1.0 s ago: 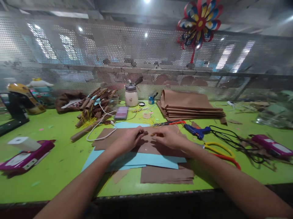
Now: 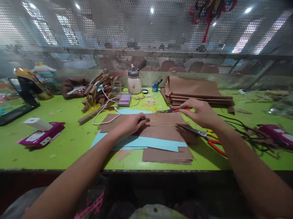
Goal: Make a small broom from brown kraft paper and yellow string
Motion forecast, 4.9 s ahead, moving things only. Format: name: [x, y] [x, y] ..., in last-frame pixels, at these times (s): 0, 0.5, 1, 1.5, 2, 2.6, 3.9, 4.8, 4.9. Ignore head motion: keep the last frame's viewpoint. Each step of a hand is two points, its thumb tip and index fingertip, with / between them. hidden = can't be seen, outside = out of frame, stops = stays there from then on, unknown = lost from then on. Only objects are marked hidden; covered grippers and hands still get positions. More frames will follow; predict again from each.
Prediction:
small rolled brown paper bundle: [146, 120] [148, 122] [148, 123] [148, 122] [147, 123] [147, 123] [159, 134] [158, 132] [156, 132]
yellow string: [162, 124] [162, 126] [163, 126] [164, 125] [162, 126] [163, 126] [176, 138] [174, 133] [174, 133]
stack of small brown paper sheets: [167, 155] [167, 155] [166, 157] [168, 156] [167, 161] [173, 165] [180, 180] [182, 165] [181, 164]
left hand: [146, 122]/[146, 122] [148, 124]/[149, 123] [148, 124]/[148, 124] [149, 124]/[148, 124] [149, 124]/[148, 124] [149, 123]/[147, 124] [163, 136]/[160, 138] [158, 142]/[161, 125] [154, 145]/[159, 124]
right hand: [181, 111]/[179, 111] [175, 160]/[176, 161] [191, 159]/[187, 159] [193, 155]/[190, 157] [200, 162]/[190, 163] [198, 167]/[190, 164] [205, 186]/[200, 186] [205, 161]/[204, 165] [203, 155]/[203, 159]

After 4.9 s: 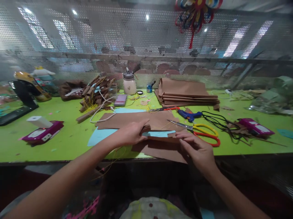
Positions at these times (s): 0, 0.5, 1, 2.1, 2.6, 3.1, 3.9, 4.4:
small rolled brown paper bundle: [146, 127] [151, 129] [147, 121] [143, 120] [144, 122] [143, 123] [147, 125] [129, 123]
yellow string: [162, 127] [164, 128] [160, 119] [157, 119] [158, 120] [158, 120] [159, 124] [137, 122]
small brown kraft paper sheet: hidden hidden hidden [155, 143] [161, 147] [159, 150] hidden hidden
stack of small brown paper sheets: [166, 150] [162, 157] [160, 154] stops
light blue paper strips: [109, 135] [108, 135] [103, 134] [101, 135] [102, 135] [102, 135] [103, 136] [100, 134]
left hand: [145, 137]/[149, 120] [147, 137]/[157, 120] [142, 127]/[152, 113] [139, 128]/[150, 115] [141, 129]/[150, 117] [141, 130]/[150, 117] [142, 132]/[152, 122] [130, 134]/[136, 128]
right hand: [183, 142]/[183, 145] [179, 144]/[178, 146] [195, 145]/[192, 139] [184, 138]/[187, 137] [172, 161]/[164, 156] [173, 159]/[166, 158] unknown

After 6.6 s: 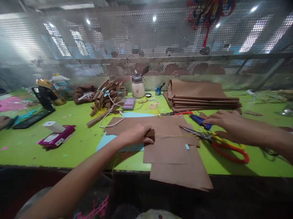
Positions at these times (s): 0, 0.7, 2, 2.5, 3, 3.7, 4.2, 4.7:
blue hot glue gun: [201, 122] [201, 122] [200, 118] [202, 116] [205, 113] [170, 136] [170, 135] [167, 136]
small rolled brown paper bundle: [151, 133] [150, 135] [147, 140] [148, 141] [149, 144] stops
yellow string: [167, 136] [156, 135] [167, 138] [166, 139] [166, 142] [162, 145] stops
left hand: [154, 142]/[148, 136] [157, 145]/[151, 137] [146, 139]/[147, 143] [146, 140]/[148, 142] [146, 143]/[149, 144] [148, 145]/[150, 146] stops
right hand: [203, 129]/[196, 127] [157, 136]/[151, 134] [201, 113]/[200, 115] unknown

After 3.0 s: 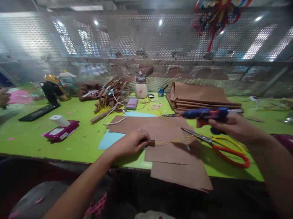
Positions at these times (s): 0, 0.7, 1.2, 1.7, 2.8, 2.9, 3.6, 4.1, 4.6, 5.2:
blue hot glue gun: [208, 116] [172, 136] [173, 135] [171, 135] [172, 135] [175, 136] [171, 138] [174, 138] [175, 134] [183, 128]
yellow string: [168, 142] [164, 145] [164, 145] [162, 144] [164, 145] [164, 145] [161, 147] [161, 146] [163, 145] [167, 143]
left hand: [148, 142]/[151, 143] [150, 144]/[151, 145] [149, 144]/[151, 146] [150, 144]/[151, 146] [149, 144]/[150, 145] [149, 144]/[150, 145] [148, 145]/[148, 146] [145, 147]/[146, 147] [145, 147]/[146, 147] [148, 140]/[149, 143]
right hand: [209, 122]/[201, 124] [174, 141]/[176, 148] [175, 140]/[177, 146] [171, 140]/[174, 145] [173, 139]/[177, 145] [174, 140]/[179, 145] [173, 140]/[176, 144] [173, 140]/[177, 145] [176, 137]/[177, 142] [184, 132]/[184, 143]

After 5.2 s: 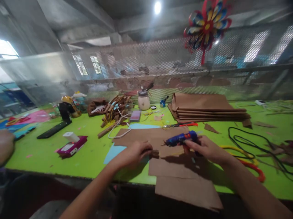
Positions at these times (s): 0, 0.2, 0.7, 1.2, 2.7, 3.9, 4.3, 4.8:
blue hot glue gun: [183, 139] [183, 139] [179, 143] [179, 143] [178, 144] stops
left hand: [152, 153]/[153, 155] [153, 149]/[153, 153] [153, 147]/[152, 149] [153, 152]/[152, 150] [155, 152]/[154, 155] stops
right hand: [185, 143]/[188, 154] [186, 142]/[187, 153] [182, 146]/[185, 157] [181, 146]/[184, 157] [179, 148]/[183, 155] [178, 149]/[184, 156] [181, 148]/[186, 154] [178, 148]/[181, 154]

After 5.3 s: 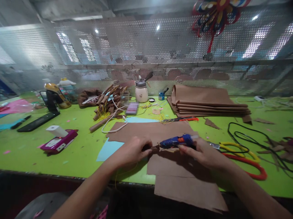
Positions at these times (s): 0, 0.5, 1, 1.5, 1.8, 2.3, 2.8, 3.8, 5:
blue hot glue gun: [179, 142] [180, 141] [184, 140] [218, 106] [213, 105] [198, 95] [190, 107] [193, 114] [193, 114]
small rolled brown paper bundle: [155, 149] [155, 149] [154, 150] [154, 149] [153, 148] [152, 149] [152, 149] [157, 152] [153, 162]
yellow string: [170, 150] [170, 151] [171, 150] [173, 148] [173, 149] [173, 149] [172, 149] [169, 151] [161, 162]
small brown kraft paper sheet: [170, 161] [170, 161] [170, 161] [170, 161] [170, 161] [170, 161] [170, 161] [164, 166] [168, 164]
left hand: [154, 150]/[153, 152] [153, 150]/[153, 152] [153, 150]/[152, 152] [155, 148]/[150, 151] [153, 148]/[149, 151] [154, 147]/[148, 151] [152, 148]/[148, 152] [154, 152]/[154, 154] [149, 161]/[152, 160]
right hand: [180, 147]/[185, 155] [182, 146]/[186, 153] [186, 145]/[192, 152] [213, 112]/[215, 112] [217, 110]/[215, 107] [197, 99]/[199, 97] [188, 112]/[192, 107] [173, 175]/[174, 170] [170, 165]/[169, 168]

